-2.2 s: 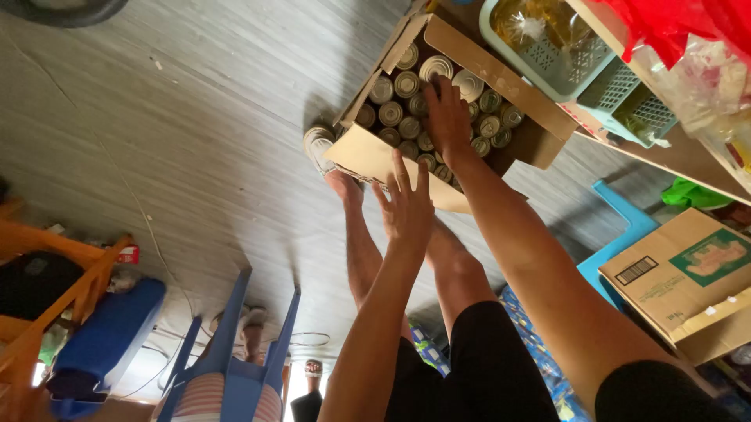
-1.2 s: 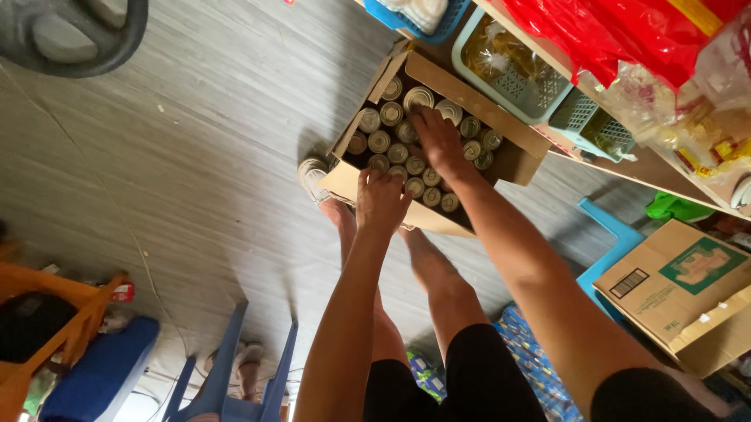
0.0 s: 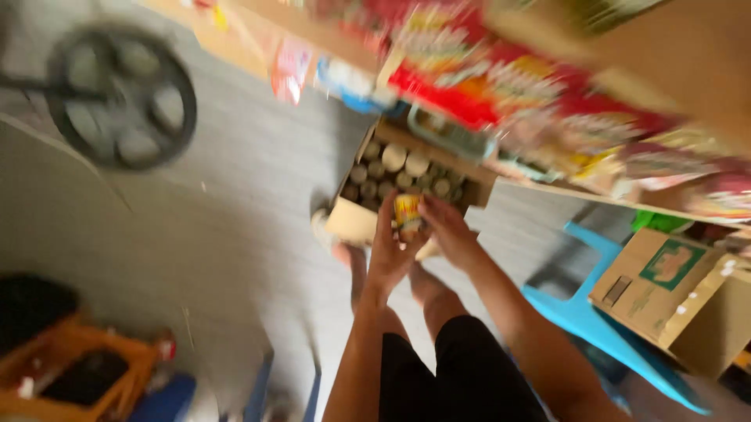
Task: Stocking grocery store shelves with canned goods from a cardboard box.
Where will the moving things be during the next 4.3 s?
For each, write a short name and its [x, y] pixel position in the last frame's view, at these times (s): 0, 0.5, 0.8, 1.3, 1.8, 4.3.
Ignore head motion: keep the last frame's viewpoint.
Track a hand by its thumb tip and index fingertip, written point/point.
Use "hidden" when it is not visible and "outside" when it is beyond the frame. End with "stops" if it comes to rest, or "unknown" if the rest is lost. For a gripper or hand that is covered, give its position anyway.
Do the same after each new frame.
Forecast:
yellow Wow Ulam can: [407, 216] [643, 280] hidden hidden hidden hidden
left hand: [427, 230]/[395, 190] [672, 344]/[647, 260] unknown
right hand: [424, 206]/[416, 197] [623, 297]/[623, 246] outside unknown

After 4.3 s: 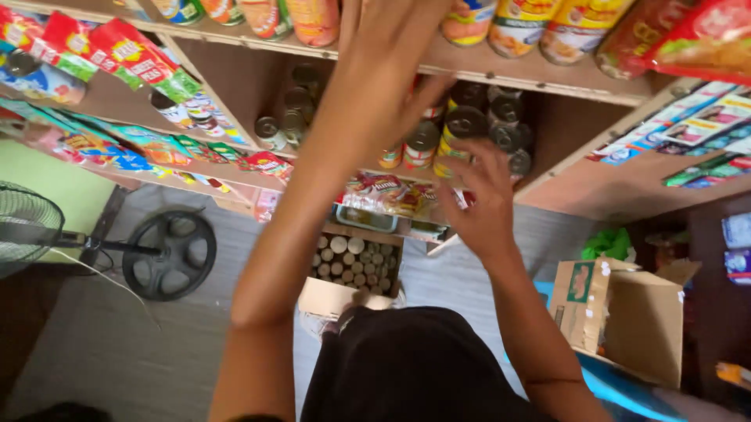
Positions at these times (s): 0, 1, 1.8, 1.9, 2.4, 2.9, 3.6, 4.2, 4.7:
green Fresca tuna can: hidden [282, 277] [282, 277] [283, 278] [288, 273] [297, 282] [284, 292] [267, 277] [227, 268]
left hand: [445, 72]/outside [320, 322]/[308, 308] [322, 314]/[308, 300] [322, 315]/[307, 300] [325, 315]/[311, 299] [324, 319]/[310, 303] [302, 309]/[289, 295] [292, 297]/[260, 270] [265, 282]/[222, 251]
right hand: [438, 184]/[439, 164] [322, 312]/[321, 305] [301, 285]/[292, 271] [298, 286]/[288, 270] [299, 276]/[302, 267] [315, 272]/[308, 269] [304, 280]/[300, 272] [289, 284]/[290, 255] [249, 278]/[248, 245]

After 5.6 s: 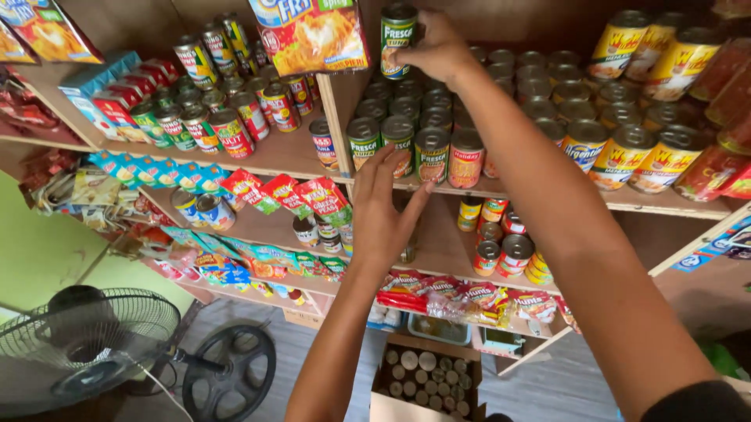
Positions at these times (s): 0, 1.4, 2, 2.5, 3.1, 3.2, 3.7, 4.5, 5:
green Fresca tuna can: [398, 41] [398, 10] [397, 17] [413, 47] stops
left hand: [427, 185]/[402, 152] [402, 197]/[382, 171] [421, 181]/[396, 137] [440, 146]/[412, 96] [399, 305]/[379, 277] [395, 333]/[378, 308] [426, 391]/[413, 375] [431, 401]/[420, 378] [422, 399]/[418, 379]
right hand: [393, 59]/[391, 33] [395, 27]/outside [392, 36]/outside [406, 56]/[410, 26] [430, 337]/[422, 320] [426, 365]/[416, 351] [444, 403]/[441, 397] [410, 367]/[406, 359] [400, 365]/[399, 360]

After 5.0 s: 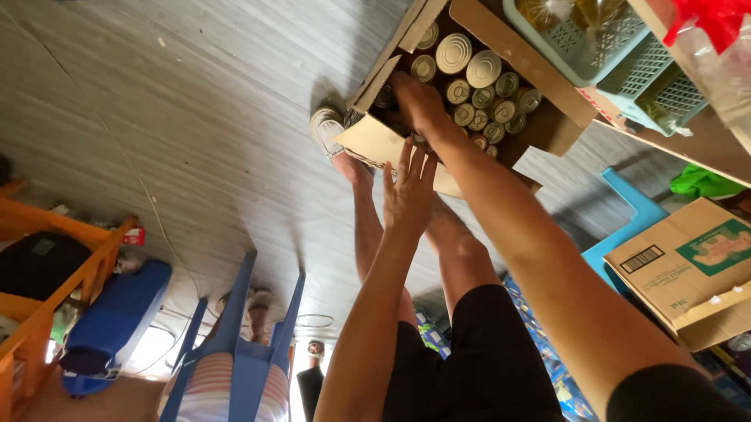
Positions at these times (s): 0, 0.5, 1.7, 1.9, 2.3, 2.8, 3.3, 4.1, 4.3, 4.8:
purple and orange Bingo can: [385, 96] [521, 203] hidden hidden hidden hidden hidden hidden hidden hidden
left hand: [423, 182]/[430, 152] [493, 235]/[454, 183] unknown
right hand: [396, 94]/[396, 82] [521, 162]/[505, 156] unknown

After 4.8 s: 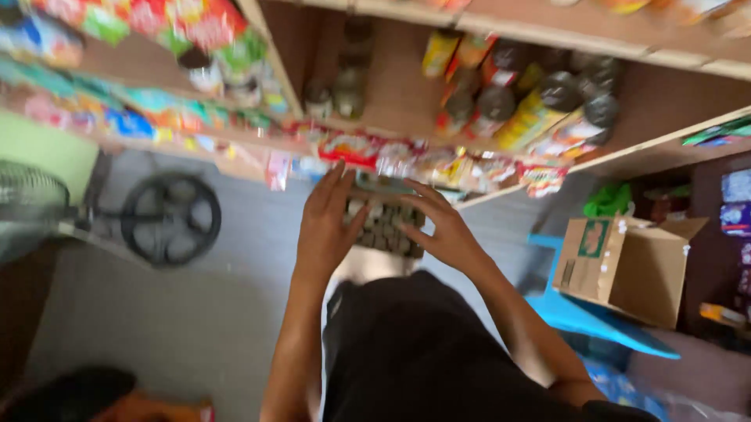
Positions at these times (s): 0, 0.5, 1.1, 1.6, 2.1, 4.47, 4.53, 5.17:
left hand: [365, 207]/[350, 170] [350, 260]/[336, 243] [374, 261]/[368, 238] [378, 259]/[365, 239] [380, 261]/[366, 242] unknown
right hand: [400, 231]/[399, 197] [383, 264]/[380, 251] [384, 236]/[382, 230] [368, 222]/[379, 208] [368, 225]/[374, 214] [199, 139]/[198, 112] [201, 139]/[201, 111] [202, 139]/[205, 112]

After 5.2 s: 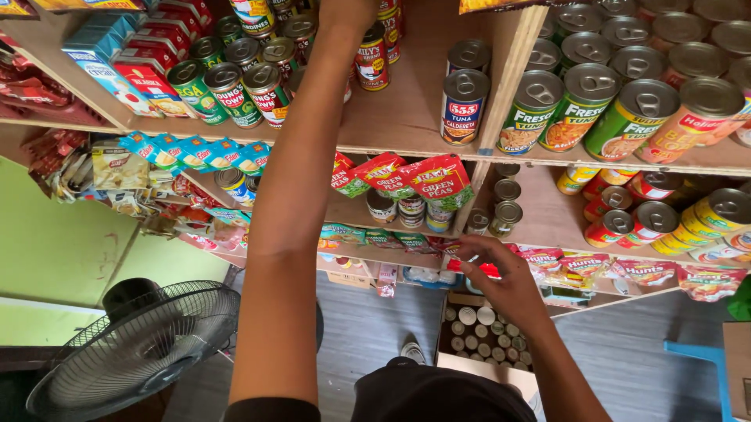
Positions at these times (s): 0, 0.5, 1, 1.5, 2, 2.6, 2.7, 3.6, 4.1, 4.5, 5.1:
red and yellow Family's can: [480, 342] [480, 342] [480, 342] [480, 342] [480, 342] [498, 359] [496, 363] [520, 343] [561, 371] [555, 346] [478, 187]
right hand: [462, 267]/[462, 239] [476, 277]/[475, 254] [538, 348]/[533, 334] [629, 386]/[619, 376] [589, 401]/[584, 387] [562, 402]/[563, 380] [563, 405]/[564, 382] [565, 396]/[566, 378] [591, 396]/[591, 373] [590, 387]/[590, 353] [578, 385]/[597, 346]

